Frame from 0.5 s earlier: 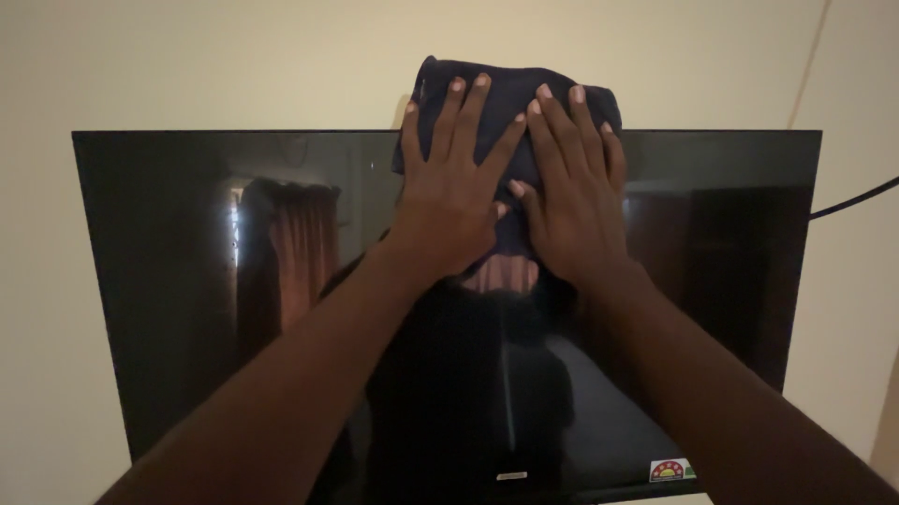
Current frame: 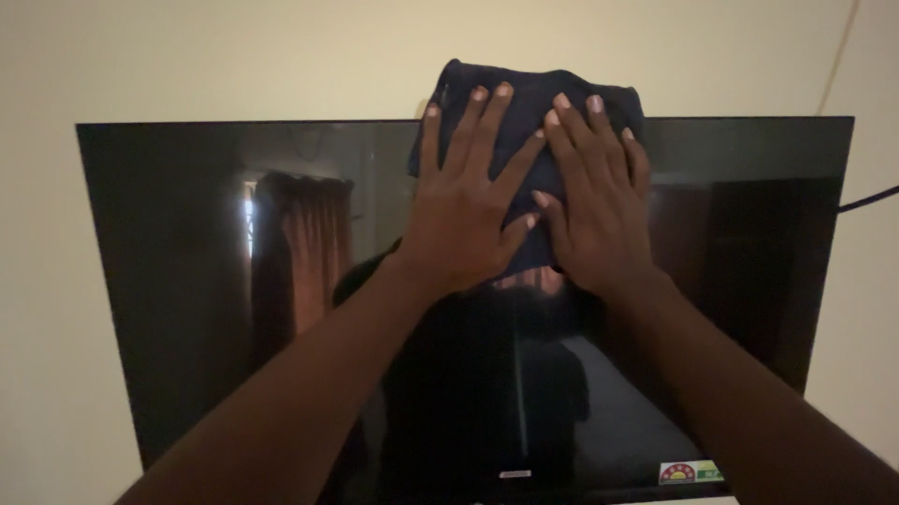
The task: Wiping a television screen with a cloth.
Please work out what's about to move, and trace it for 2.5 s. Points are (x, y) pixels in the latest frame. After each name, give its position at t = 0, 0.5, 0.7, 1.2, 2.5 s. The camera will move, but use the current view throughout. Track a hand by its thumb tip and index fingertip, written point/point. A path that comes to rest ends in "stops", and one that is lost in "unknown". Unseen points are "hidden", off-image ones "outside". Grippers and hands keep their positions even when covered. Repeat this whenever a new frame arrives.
dark navy folded cloth: (525, 166) (521, 163) (519, 165) (511, 175) (530, 332)
left hand: (539, 213)/(541, 130) (548, 196)/(531, 125) (541, 200)/(533, 128) (517, 210)/(521, 143) (517, 353)/(529, 291)
right hand: (540, 191)/(555, 118) (540, 184)/(547, 119) (534, 189)/(544, 121) (520, 206)/(536, 136) (532, 355)/(544, 286)

